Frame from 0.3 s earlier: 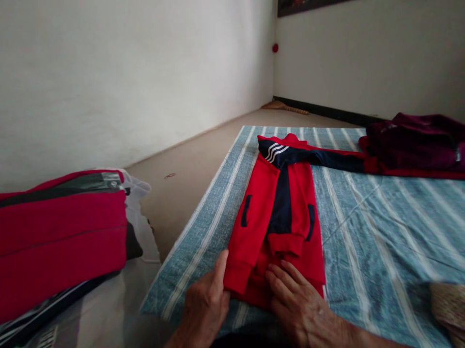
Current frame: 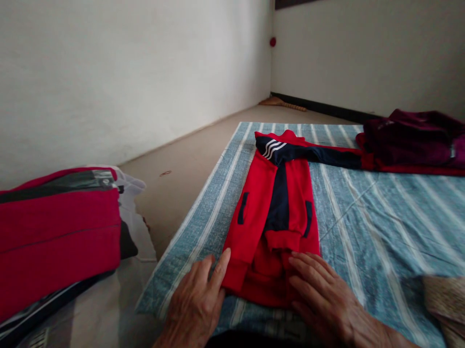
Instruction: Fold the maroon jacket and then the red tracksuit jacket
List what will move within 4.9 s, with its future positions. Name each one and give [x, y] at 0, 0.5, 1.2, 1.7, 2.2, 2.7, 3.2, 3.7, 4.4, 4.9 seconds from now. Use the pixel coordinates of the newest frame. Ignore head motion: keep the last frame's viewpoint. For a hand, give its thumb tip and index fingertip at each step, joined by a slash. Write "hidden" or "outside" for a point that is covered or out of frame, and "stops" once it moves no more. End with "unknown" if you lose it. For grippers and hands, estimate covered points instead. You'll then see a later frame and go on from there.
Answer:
red and navy tracksuit jacket: [278, 208] [277, 209] [275, 206] [276, 205] [276, 206] [275, 205] [274, 199] [273, 186] [277, 180] [281, 177]
left hand: [216, 281]/[231, 251] [225, 286]/[243, 266] [245, 228]/[252, 213] [260, 214]/[252, 199] [261, 215]/[253, 200] [257, 217]/[257, 203] [260, 195]/[259, 187] [257, 159]/[260, 154] [261, 165]/[261, 157] [260, 160]/[262, 157]
right hand: [302, 299]/[288, 286] [291, 293]/[285, 287] [249, 268]/[240, 250] [242, 264]/[240, 247] [242, 267]/[244, 251] [255, 257]/[248, 257] unknown

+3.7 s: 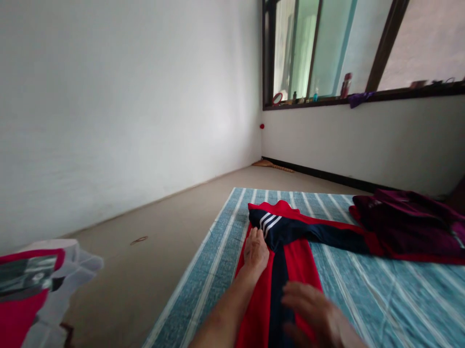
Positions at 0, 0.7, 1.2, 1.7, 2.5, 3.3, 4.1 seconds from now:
red and navy tracksuit jacket: [280, 280] [284, 269] [289, 265] [279, 263] [282, 262] stops
left hand: [258, 239]/[261, 231] [263, 246]/[262, 233] [262, 241]/[264, 234] [262, 242]/[263, 232] [263, 239]/[261, 230] [264, 216]/[258, 210] [265, 215]/[258, 208]

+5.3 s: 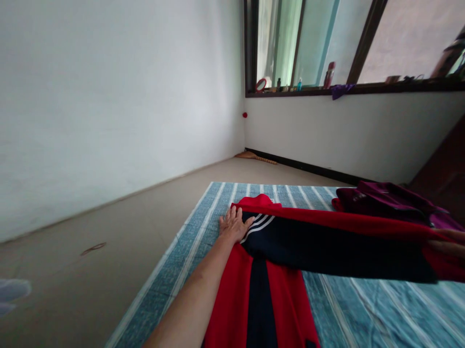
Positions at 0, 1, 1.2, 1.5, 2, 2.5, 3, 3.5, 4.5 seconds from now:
red and navy tracksuit jacket: [263, 276] [263, 281] [257, 285] [260, 296] [264, 337] outside [258, 325] [256, 285] [259, 273]
left hand: [252, 217]/[239, 209] [250, 216]/[250, 213] [247, 212]/[246, 212] [246, 214]/[245, 208] [247, 220]/[251, 215] outside unknown

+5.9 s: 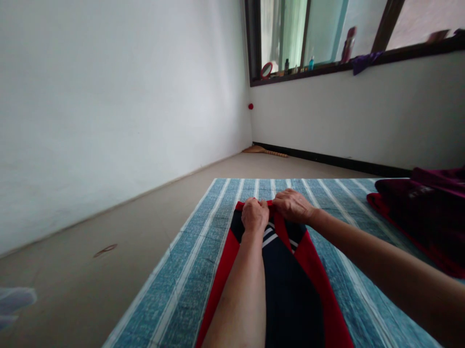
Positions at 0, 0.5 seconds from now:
right hand: [276, 207]/[277, 210] [284, 199]/[280, 202]

